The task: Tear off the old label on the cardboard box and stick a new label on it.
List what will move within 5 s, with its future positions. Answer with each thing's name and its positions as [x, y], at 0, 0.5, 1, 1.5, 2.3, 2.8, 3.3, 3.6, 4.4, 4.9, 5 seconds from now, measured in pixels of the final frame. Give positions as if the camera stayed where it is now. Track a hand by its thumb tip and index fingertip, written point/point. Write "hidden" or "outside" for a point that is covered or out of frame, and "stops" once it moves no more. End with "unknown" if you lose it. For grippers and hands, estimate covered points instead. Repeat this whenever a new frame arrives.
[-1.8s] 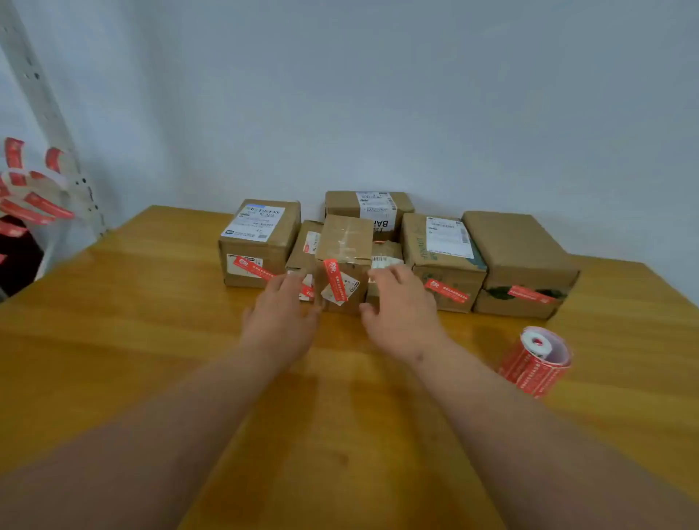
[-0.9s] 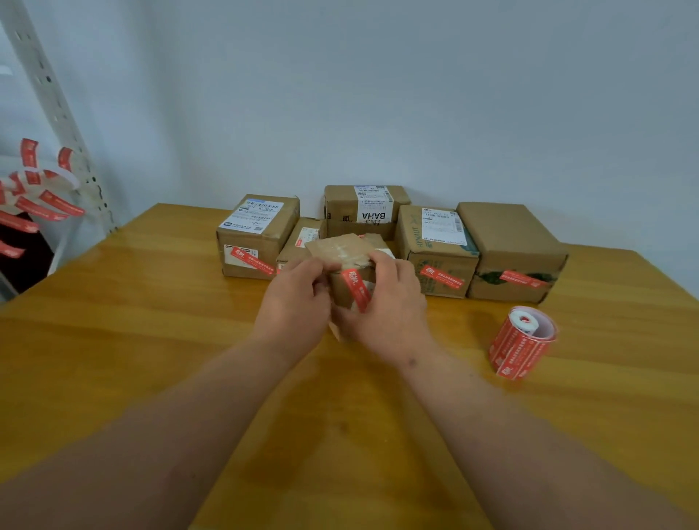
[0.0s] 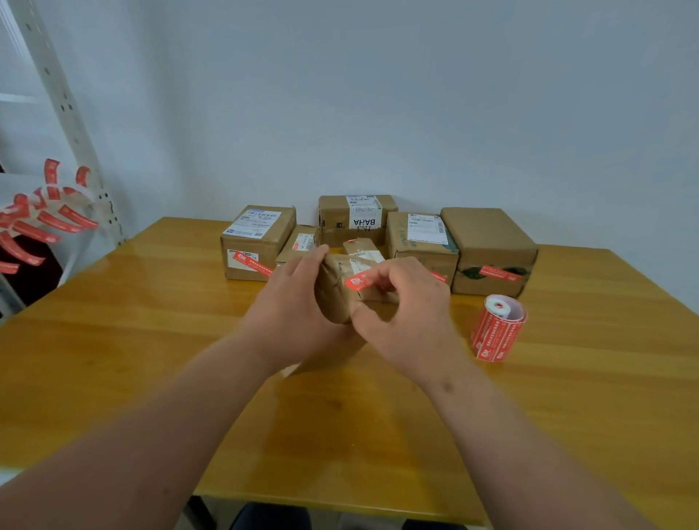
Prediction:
medium cardboard box with white shipping label: [336, 309] [338, 304] [341, 306] [343, 311] [343, 310] [342, 306] [327, 305] [320, 305] [332, 350] [327, 355] [327, 355]
red label strip: [364, 280] [368, 282] [368, 277] [355, 310] [354, 307] [355, 299] [365, 280] [371, 273] [363, 281] [329, 311] [326, 313]
left hand: [370, 325]/[328, 239] [370, 321]/[326, 241] [370, 324]/[325, 248] [355, 356]/[312, 276] [356, 355]/[315, 272] [356, 351]/[312, 268] [345, 326]/[307, 245] [337, 328]/[310, 242] [327, 346]/[317, 281] [319, 301]/[306, 320] [313, 307]/[304, 321]
right hand: [352, 303]/[362, 280] [359, 296]/[366, 295] [366, 285]/[370, 297] [379, 285]/[370, 262] [372, 272]/[373, 282] [373, 264]/[372, 270] [382, 246]/[378, 254] [391, 231]/[391, 240] [384, 273]/[390, 272] [342, 292]/[353, 289] [337, 293]/[349, 291]

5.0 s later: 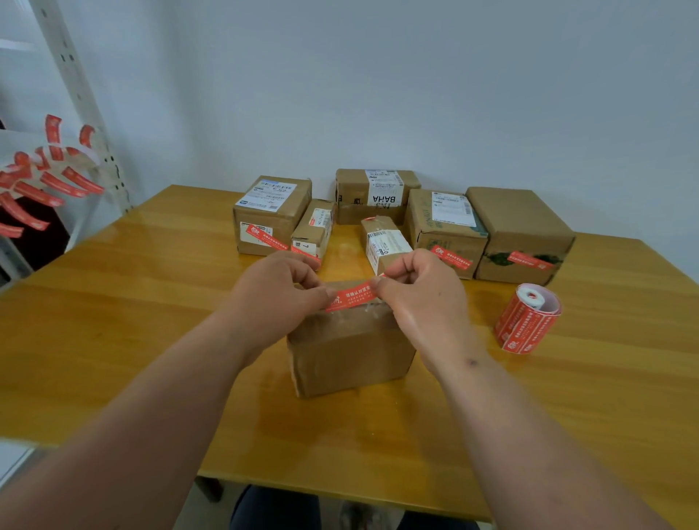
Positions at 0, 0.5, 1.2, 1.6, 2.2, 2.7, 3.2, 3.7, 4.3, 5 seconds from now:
medium cardboard box with white shipping label: [351, 341] [351, 341] [350, 340] [353, 341] [356, 341] [356, 342] [357, 343] [345, 320] [356, 317] [388, 285]
red label strip: [351, 296] [348, 300] [351, 304] [356, 306] [354, 309] [353, 310] [355, 310] hidden hidden [322, 264]
left hand: [338, 289]/[327, 303] [331, 291]/[319, 301] [334, 292]/[322, 291] [358, 297]/[332, 271] [336, 308]/[335, 272] [330, 299]/[336, 274] [320, 301]/[332, 271] [318, 272]/[313, 285] [320, 288]/[319, 310] [346, 341]/[336, 263]
right hand: [364, 275]/[377, 273] [376, 276]/[377, 275] [370, 287]/[382, 262] [356, 291]/[376, 272] [373, 295]/[378, 270] [373, 283]/[379, 279] [398, 300]/[379, 273] [386, 315]/[387, 278] [428, 276]/[401, 334] [437, 296]/[407, 304]

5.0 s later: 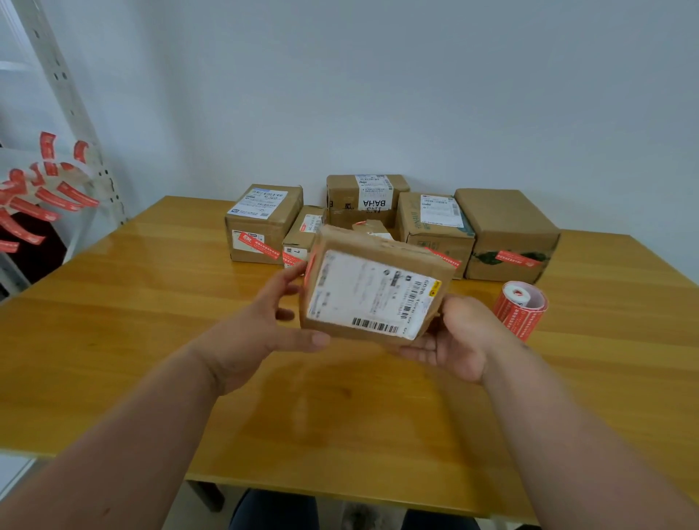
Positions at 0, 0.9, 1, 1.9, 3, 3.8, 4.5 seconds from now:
medium cardboard box with white shipping label: [374, 287] [352, 304] [354, 305] [362, 310] [361, 314] [354, 310] [345, 332]
red label strip: [309, 269] [352, 265] [354, 266] [356, 268] [345, 264] [415, 214] [352, 266]
left hand: [332, 342]/[323, 267] [342, 320]/[321, 232] [345, 321]/[323, 231] [348, 326]/[332, 235] [339, 334]/[326, 235] [308, 371]/[313, 281] [299, 226]/[297, 257]
right hand: [423, 297]/[395, 305] [379, 282]/[379, 265] [379, 280]/[381, 264] [390, 259]/[396, 272] [406, 260]/[379, 243] [444, 227]/[435, 236] [386, 261]/[385, 264]

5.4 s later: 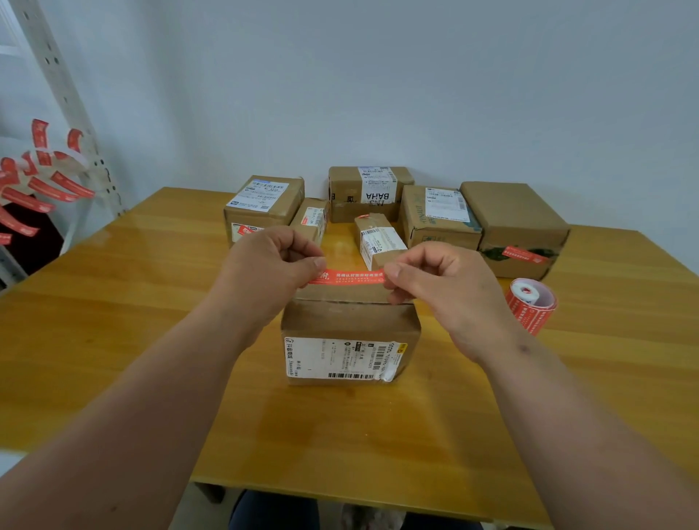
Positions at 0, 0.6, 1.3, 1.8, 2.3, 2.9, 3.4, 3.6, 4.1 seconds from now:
medium cardboard box with white shipping label: [349, 331] [349, 331] [350, 331] [350, 330] [352, 333] [352, 333] [352, 334] [350, 335] [311, 325]
red label strip: [349, 278] [354, 289] [353, 301] [354, 301] [352, 304] [355, 305] [356, 307] [353, 306] [307, 295]
left hand: [325, 260]/[323, 256] [336, 271]/[331, 266] [337, 281]/[337, 267] [336, 283]/[329, 257] [354, 295]/[335, 263] [317, 285]/[335, 268] [326, 293]/[331, 273] [329, 279]/[330, 274] [307, 348]/[288, 268]
right hand: [387, 268]/[385, 271] [381, 282]/[384, 275] [365, 290]/[368, 283] [378, 292]/[389, 266] [345, 294]/[370, 273] [392, 289]/[369, 270] [387, 309]/[367, 272] [366, 319]/[367, 275] [330, 344]/[342, 263]

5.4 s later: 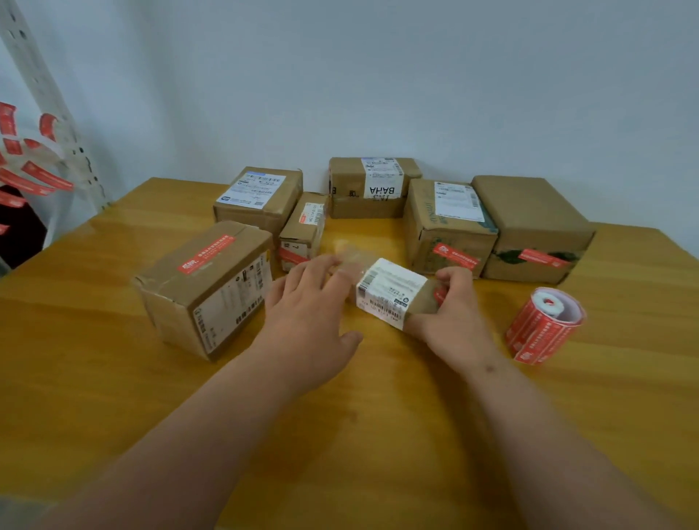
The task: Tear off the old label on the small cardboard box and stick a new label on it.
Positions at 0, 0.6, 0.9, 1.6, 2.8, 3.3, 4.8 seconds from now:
small narrow cardboard box: [389, 292] [399, 373] [397, 372] [394, 368] [380, 341] [363, 331] [356, 351]
red label strip: [439, 295] [445, 340] [443, 340] [437, 335] [445, 294] [450, 277] [434, 276]
left hand: [369, 322]/[360, 247] [404, 388]/[388, 305] [400, 380]/[387, 300] [402, 378]/[383, 299] [390, 366]/[357, 287] [370, 366]/[337, 298] [365, 382]/[366, 337]
right hand: [404, 317]/[433, 272] [440, 339]/[446, 320] [422, 335]/[442, 342] [438, 325]/[445, 338] [461, 271]/[454, 291] [481, 254]/[463, 263] [461, 265]/[430, 264]

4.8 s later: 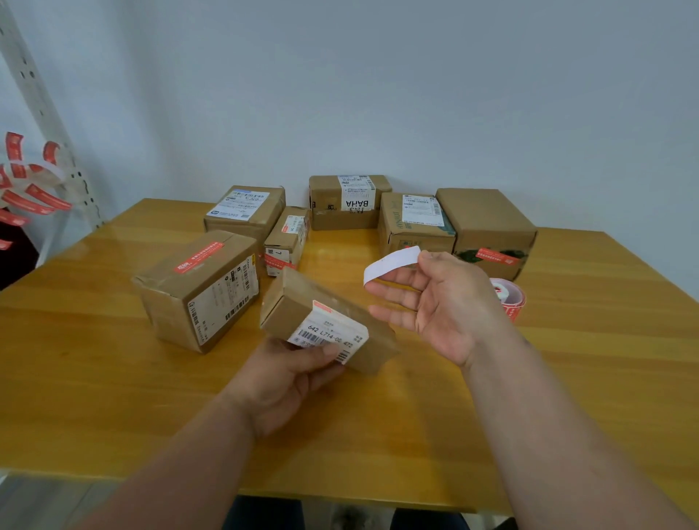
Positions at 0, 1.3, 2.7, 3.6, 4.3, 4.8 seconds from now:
small narrow cardboard box: [328, 326] [337, 357] [334, 358] [336, 358] [336, 358] [335, 345]
red label strip: [391, 263] [344, 300] [331, 335] [335, 339] [333, 340] [331, 329]
left hand: [337, 355]/[340, 321] [336, 282]/[333, 290] [316, 316]/[309, 325] [306, 325]/[316, 311] [302, 322]/[313, 309] [335, 319]/[315, 306]
right hand: [415, 255]/[390, 255] [357, 274]/[345, 295] [353, 319]/[348, 323] [365, 336]/[346, 321] [368, 334]/[347, 318] [368, 367]/[374, 287]

